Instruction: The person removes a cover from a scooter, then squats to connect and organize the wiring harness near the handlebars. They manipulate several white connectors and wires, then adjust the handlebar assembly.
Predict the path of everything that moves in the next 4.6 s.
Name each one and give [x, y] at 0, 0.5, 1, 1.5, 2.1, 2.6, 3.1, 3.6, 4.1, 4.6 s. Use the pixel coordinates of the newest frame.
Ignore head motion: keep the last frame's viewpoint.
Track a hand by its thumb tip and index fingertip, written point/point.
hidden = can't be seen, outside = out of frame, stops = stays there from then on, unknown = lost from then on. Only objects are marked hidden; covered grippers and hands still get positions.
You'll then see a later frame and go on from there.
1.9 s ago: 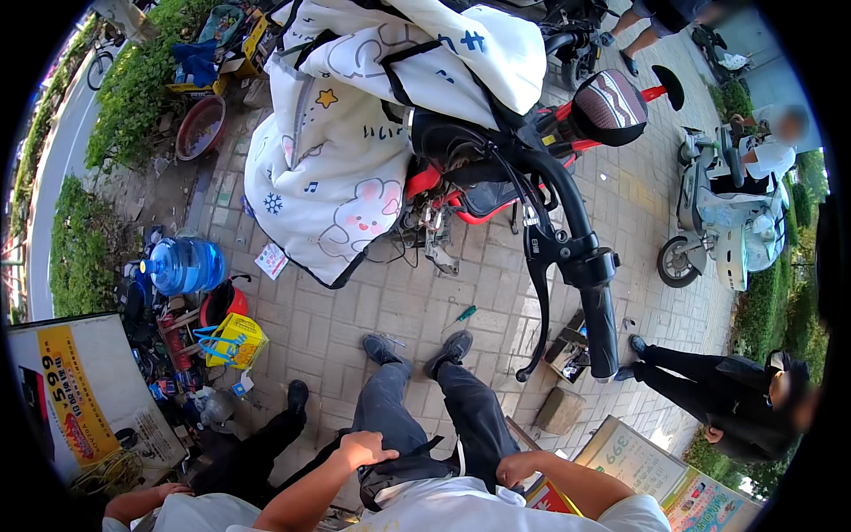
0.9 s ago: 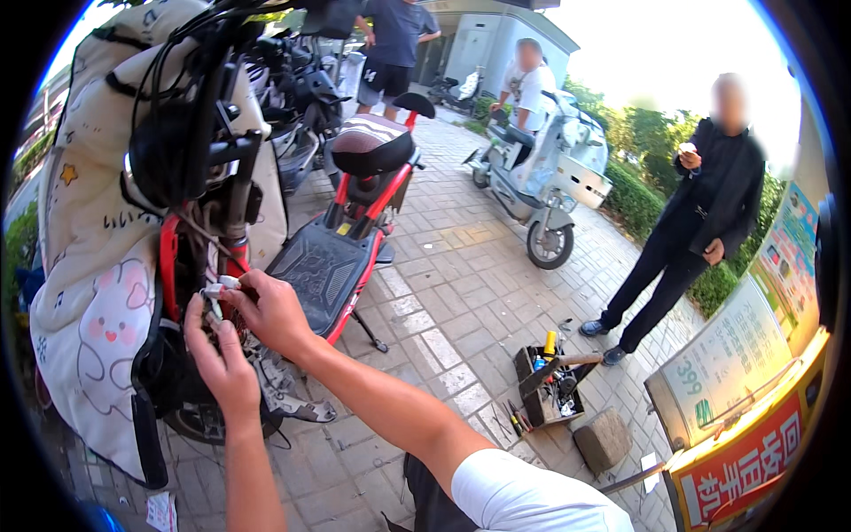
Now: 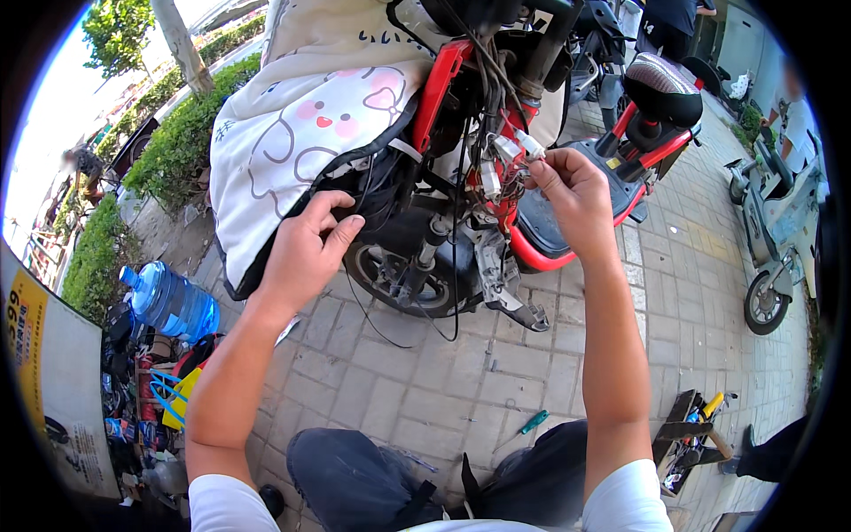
white cartoon-print scooter cover: [319, 106] [318, 78] [306, 103] [298, 84] [313, 83] stops
wiring harness with white connectors: [505, 162] [509, 171] [504, 166] [465, 152] [465, 152] [467, 160] [497, 161] [500, 162] [474, 162] [483, 156]
left hand: [355, 222]/[347, 212] [281, 171]/[269, 163] [357, 203]/[315, 152] [293, 180]/[309, 128] [291, 170]/[313, 122] [455, 232]/[428, 189] [488, 178]/[475, 153] [478, 182]/[464, 165] [464, 180]/[458, 167] [472, 177]/[472, 167]
right hand: [532, 164]/[533, 167] [539, 179]/[539, 181] [534, 181]/[538, 178] [349, 162]/[350, 127] [328, 158]/[341, 135] [484, 162]/[504, 146] [531, 167]/[550, 151] [537, 154]/[530, 158] [516, 167]/[520, 168] [524, 166]/[525, 164]

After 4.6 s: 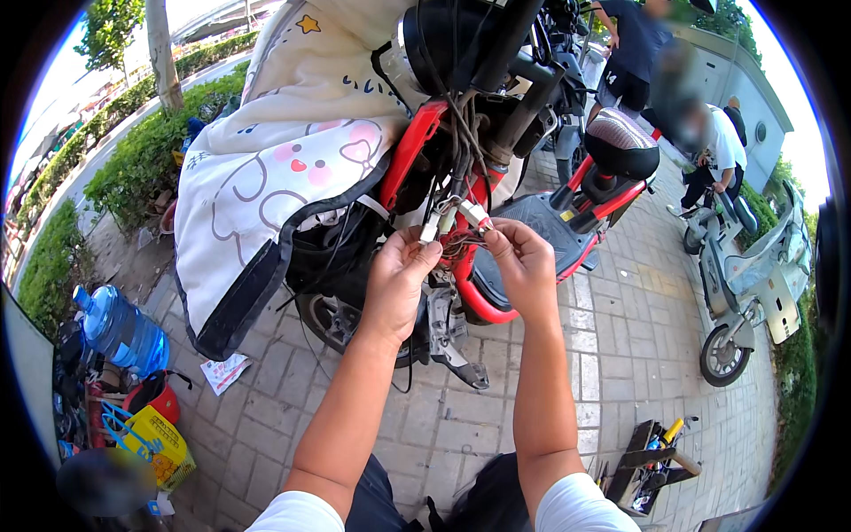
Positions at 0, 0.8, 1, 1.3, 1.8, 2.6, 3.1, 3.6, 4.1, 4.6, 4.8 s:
wiring harness with white connectors: [452, 223] [436, 224] [443, 225] [486, 221] [475, 227] [501, 216] [505, 215] [480, 226] stops
left hand: [438, 242]/[438, 231] [440, 251]/[418, 223] [448, 253]/[427, 220] [507, 294]/[481, 225] [454, 225]/[445, 199] [517, 278]/[508, 207] [515, 275]/[520, 223] [474, 238]/[458, 219] [444, 228]/[461, 220] [442, 227]/[463, 208] [443, 224]/[470, 207]
right hand: [489, 231]/[489, 228] [460, 293]/[451, 271] [473, 269]/[475, 250] [502, 223]/[504, 205] [492, 229]/[494, 214] [488, 184]/[497, 177] [515, 171]/[500, 167] [503, 218]/[508, 205] [485, 251]/[506, 213] [480, 270]/[520, 221] [495, 275]/[526, 234]

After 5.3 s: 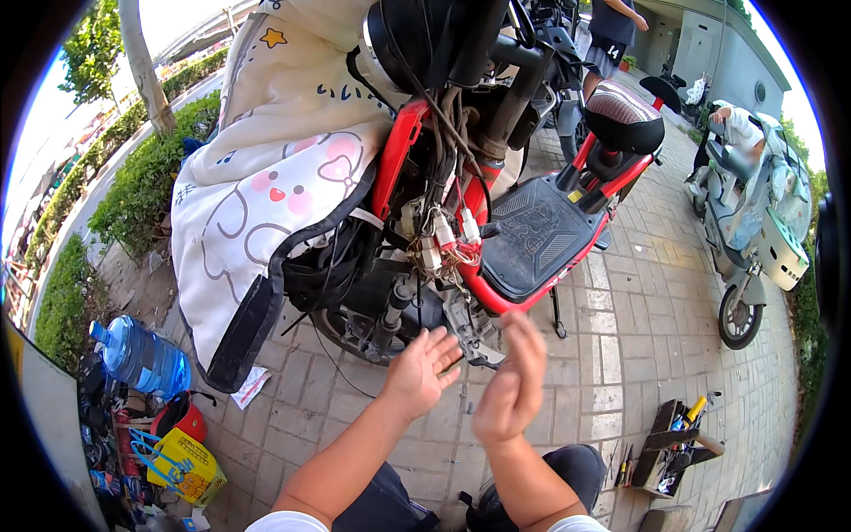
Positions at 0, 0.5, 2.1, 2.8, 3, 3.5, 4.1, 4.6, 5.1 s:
wiring harness with white connectors: [444, 237] [444, 237] [462, 237] [474, 245] [475, 246] [447, 239] [431, 244] [425, 240] [438, 239]
left hand: [424, 332]/[446, 326] [393, 365]/[409, 361] [431, 257]/[442, 245] [472, 269]/[461, 259] [470, 271]/[457, 258] [432, 245]/[437, 241] [425, 268]/[424, 260] [405, 209]/[386, 192] [432, 171]/[404, 179]
right hand: [469, 370]/[472, 334] [423, 387]/[416, 354] [503, 255]/[512, 253] [492, 270]/[503, 271] [492, 272]/[503, 272] [465, 276]/[481, 271] [447, 281]/[464, 273] [424, 281]/[438, 271] [471, 260]/[477, 255]

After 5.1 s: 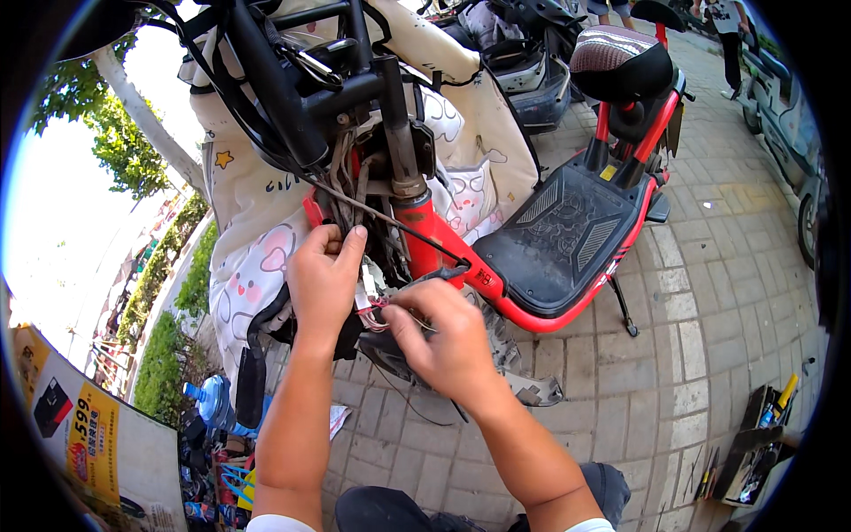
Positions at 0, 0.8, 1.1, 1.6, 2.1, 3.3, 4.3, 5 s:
white cartoon-print scooter cover: [250, 242] [248, 214] [244, 221] [246, 224] [248, 233] [255, 217] [257, 283] [257, 283]
wiring harness with white connectors: [371, 295] [377, 290] [377, 290] [377, 290] [377, 290] [377, 290] [428, 278] [455, 263]
left hand: [359, 230]/[346, 242] [291, 240]/[283, 225] [301, 245]/[290, 230] [308, 246]/[293, 229] [306, 249]/[293, 234] [311, 238]/[295, 221] [404, 291]/[394, 264] [438, 277]/[442, 251]
right hand: [394, 312]/[402, 305] [366, 75]/[345, 87] [380, 29]/[341, 44] outside/[362, 4] [347, 37]/[328, 50] [409, 1]/[398, 17] [418, 244]/[431, 216] [451, 228]/[454, 204]

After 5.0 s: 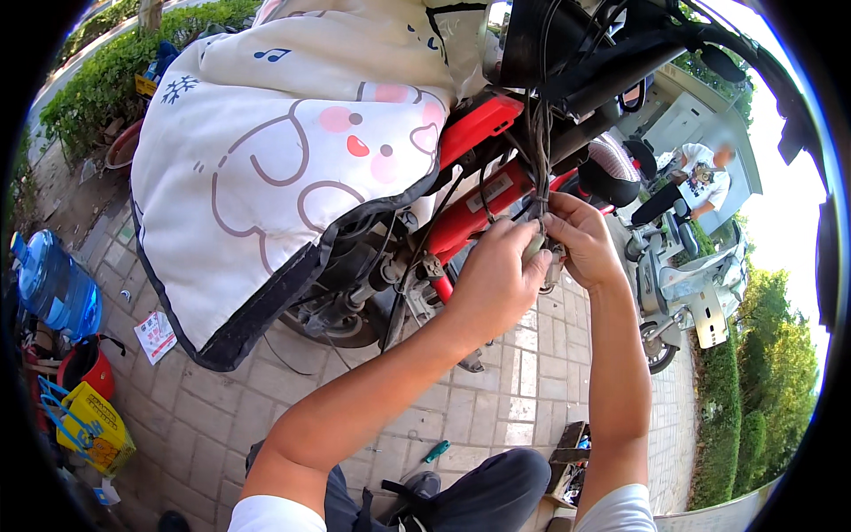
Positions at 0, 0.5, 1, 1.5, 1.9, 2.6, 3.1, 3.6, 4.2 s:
wiring harness with white connectors: [541, 246] [521, 248] [526, 245] [548, 257] [529, 252] [510, 248] [519, 229] [520, 235] [505, 243]
left hand: [549, 254]/[535, 231] [515, 234]/[523, 221] [522, 246]/[511, 219] [537, 228]/[543, 229] [530, 228]/[533, 227] [480, 254]/[495, 238] [470, 214]/[483, 221] [492, 246]/[496, 246] [465, 261]/[480, 258]
right hand: [544, 219]/[533, 197] [540, 223]/[523, 204] [531, 226]/[529, 222] [556, 218]/[543, 210] [535, 215]/[538, 217] [487, 290]/[538, 245] [529, 263]/[551, 223] [533, 256]/[538, 235] [523, 265]/[523, 248]

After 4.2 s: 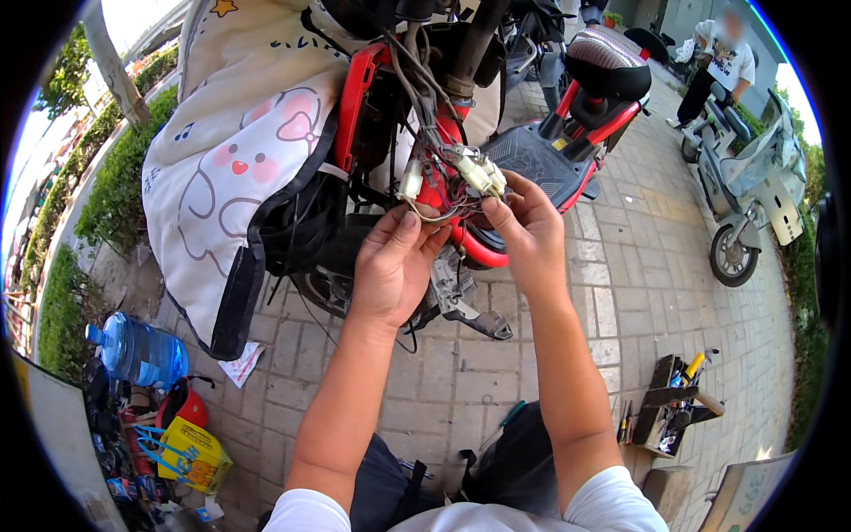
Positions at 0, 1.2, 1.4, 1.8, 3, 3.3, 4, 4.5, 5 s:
wiring harness with white connectors: [455, 181] [455, 183] [443, 185] [438, 190] [432, 196] [437, 196] [443, 188] stops
left hand: [408, 214]/[426, 206] [423, 211]/[432, 204] [408, 208]/[422, 203] [397, 212]/[413, 200] [401, 203]/[423, 191] [407, 205]/[428, 187] stops
right hand: [490, 197]/[496, 178] [489, 200]/[489, 180] [471, 216]/[481, 181] [475, 213]/[481, 185] [439, 229]/[460, 197] [433, 230]/[460, 193] [488, 192]/[494, 178] [485, 199]/[492, 187] [487, 203]/[507, 185]

